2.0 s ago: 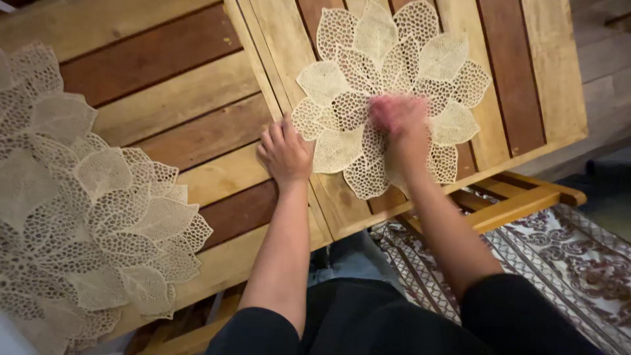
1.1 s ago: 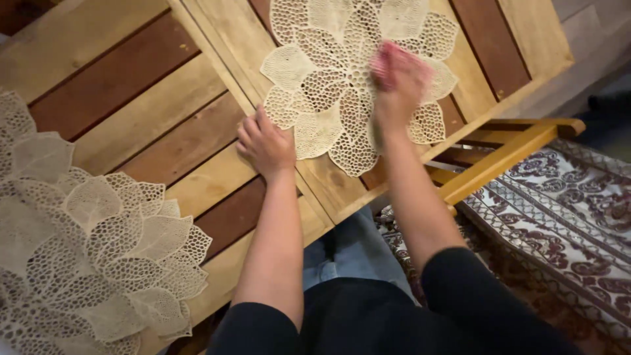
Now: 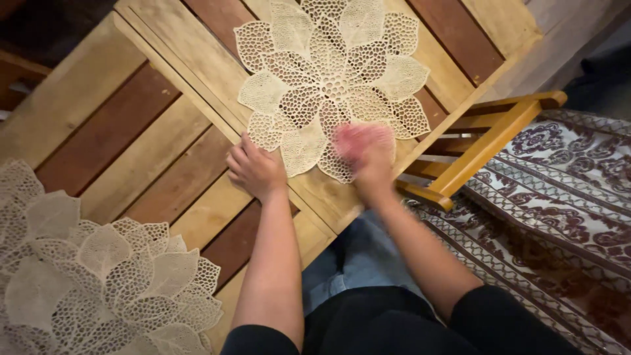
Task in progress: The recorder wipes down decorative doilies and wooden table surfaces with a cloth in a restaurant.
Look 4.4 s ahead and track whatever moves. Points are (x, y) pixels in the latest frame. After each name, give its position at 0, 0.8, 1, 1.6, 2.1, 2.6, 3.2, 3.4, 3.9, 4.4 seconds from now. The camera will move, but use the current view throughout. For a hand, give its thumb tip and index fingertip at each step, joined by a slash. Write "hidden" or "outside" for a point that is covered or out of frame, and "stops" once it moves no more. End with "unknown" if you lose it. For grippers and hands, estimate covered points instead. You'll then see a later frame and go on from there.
red checkered cloth: (357, 142) (366, 78) (350, 20) (357, 37) (274, 131) (295, 11) (350, 63) outside (313, 127) (250, 49)
right hand: (350, 151)/(346, 134) (368, 82)/(368, 67) (352, 29)/(347, 8) (356, 57)/(360, 21) (285, 142)/(258, 126) (296, 23)/(282, 2) (356, 68)/(337, 60) (324, 2)/outside (321, 137)/(300, 126) (248, 60)/(233, 48)

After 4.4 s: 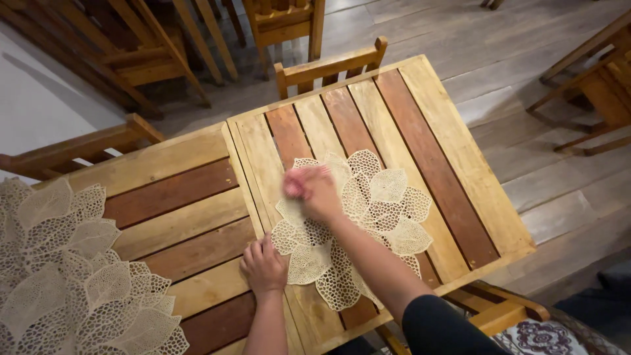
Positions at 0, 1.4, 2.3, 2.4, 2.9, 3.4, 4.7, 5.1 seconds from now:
red checkered cloth: (301, 182) (361, 204) (358, 180) (344, 159) (324, 231) (274, 197) (408, 205) (355, 287)
right hand: (296, 189)/(289, 177) (356, 214)/(359, 192) (351, 185)/(370, 168) (336, 165)/(351, 147) (321, 243)/(319, 219) (265, 208)/(261, 192) (396, 210)/(411, 193) (358, 309)/(342, 282)

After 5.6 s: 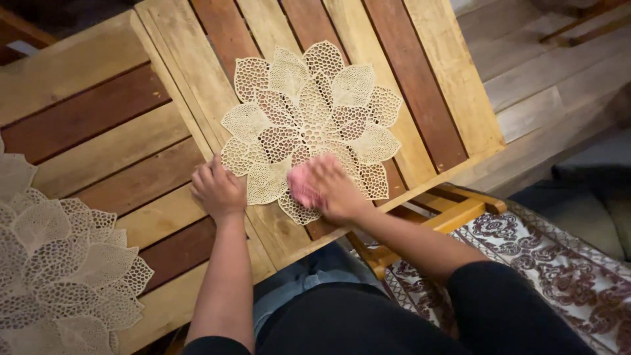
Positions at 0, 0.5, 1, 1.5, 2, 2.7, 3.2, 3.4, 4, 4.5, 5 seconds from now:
red checkered cloth: (310, 182) (295, 168) (323, 148) (278, 192) (224, 149) (231, 101) (327, 67) (280, 81) (349, 107) (369, 206) (426, 182)
left hand: (227, 171)/(217, 154) (229, 172)/(218, 155) (230, 173)/(218, 154) (222, 170)/(210, 152) (222, 172)/(206, 156) (223, 173)/(215, 157) (222, 172)/(215, 157) (224, 172)/(218, 158) (221, 175)/(214, 160) (301, 177)/(289, 156) (348, 200)/(347, 176)
right hand: (315, 195)/(311, 163) (289, 184)/(287, 156) (322, 159)/(324, 130) (289, 207)/(267, 182) (228, 163)/(224, 149) (230, 105)/(230, 81) (321, 78)/(332, 51) (275, 89)/(268, 71) (339, 113)/(334, 97) (383, 196)/(365, 189) (436, 187)/(422, 174)

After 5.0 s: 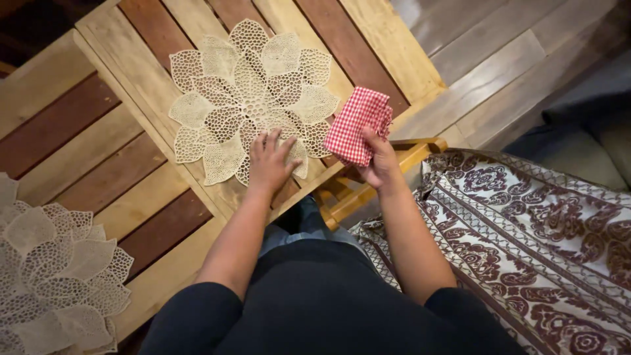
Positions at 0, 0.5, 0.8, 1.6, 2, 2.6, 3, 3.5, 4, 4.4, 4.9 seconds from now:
red checkered cloth: (359, 125) (403, 128) (396, 111) (247, 141) (260, 17) (257, 92) (195, 65) (179, 82) (267, 57) (229, 126) (246, 110)
cream flower-shaped lace doily: (252, 108) (263, 52) (308, 43) (254, 77) stops
left hand: (301, 161)/(294, 138) (281, 70)/(272, 60) (187, 27)/(199, 8) (213, 137)/(194, 122) (211, 133)/(192, 118) (209, 131)/(190, 117) (205, 133)/(182, 119) (198, 138)/(179, 120) stops
right hand: (366, 128)/(356, 120) (409, 132)/(408, 117) (402, 116)/(402, 99) (254, 151)/(237, 136) (259, 33)/(247, 10) (261, 104)/(248, 84) (203, 80)/(178, 59) (190, 100)/(170, 74) (263, 75)/(267, 43) (225, 149)/(223, 117) (233, 94)/(240, 78)

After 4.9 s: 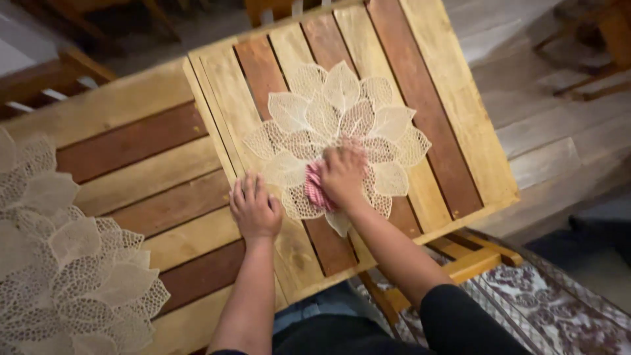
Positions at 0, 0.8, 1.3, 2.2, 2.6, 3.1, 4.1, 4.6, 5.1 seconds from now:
red checkered cloth: (325, 181) (335, 210) (344, 141) (331, 199) (397, 127) (360, 188) (341, 96) (295, 135) (279, 157)
right hand: (319, 164)/(328, 150) (311, 213)/(330, 182) (329, 131)/(352, 113) (310, 199)/(324, 171) (391, 113)/(408, 107) (348, 189)/(371, 167) (331, 90)/(360, 68) (287, 137)/(300, 105) (267, 166)/(271, 128)

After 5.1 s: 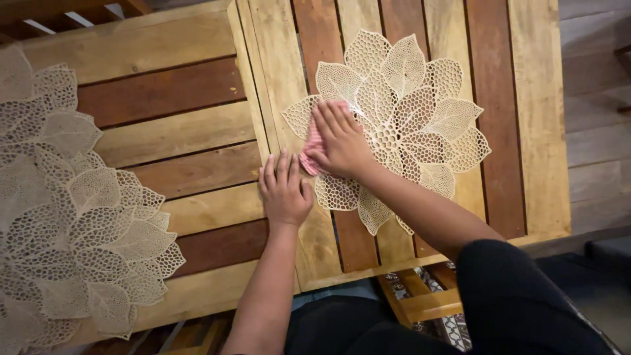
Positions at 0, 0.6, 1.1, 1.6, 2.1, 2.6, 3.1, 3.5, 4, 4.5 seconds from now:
red checkered cloth: (323, 137) (344, 168) (363, 120) (466, 153) (353, 183) (455, 232) (447, 239) stops
cream flower-shaped lace doily: (385, 134) (385, 134) (385, 134) (385, 134) (385, 134) (383, 140) (299, 179) (308, 210) outside outside
left hand: (304, 180)/(294, 155) (307, 180)/(296, 154) (307, 181)/(296, 155) (307, 180)/(297, 154) (305, 180)/(294, 155) (372, 218)/(360, 174) (282, 255)/(274, 228) (274, 279)/(270, 260) outside/(463, 348) (576, 328)/(563, 332)
right hand: (307, 143)/(317, 100) (331, 174)/(346, 133) (352, 115)/(376, 85) (463, 142)/(495, 127) (333, 192)/(358, 148) (429, 225)/(460, 208) (338, 237)/(371, 220) (326, 267)/(328, 246) outside outside

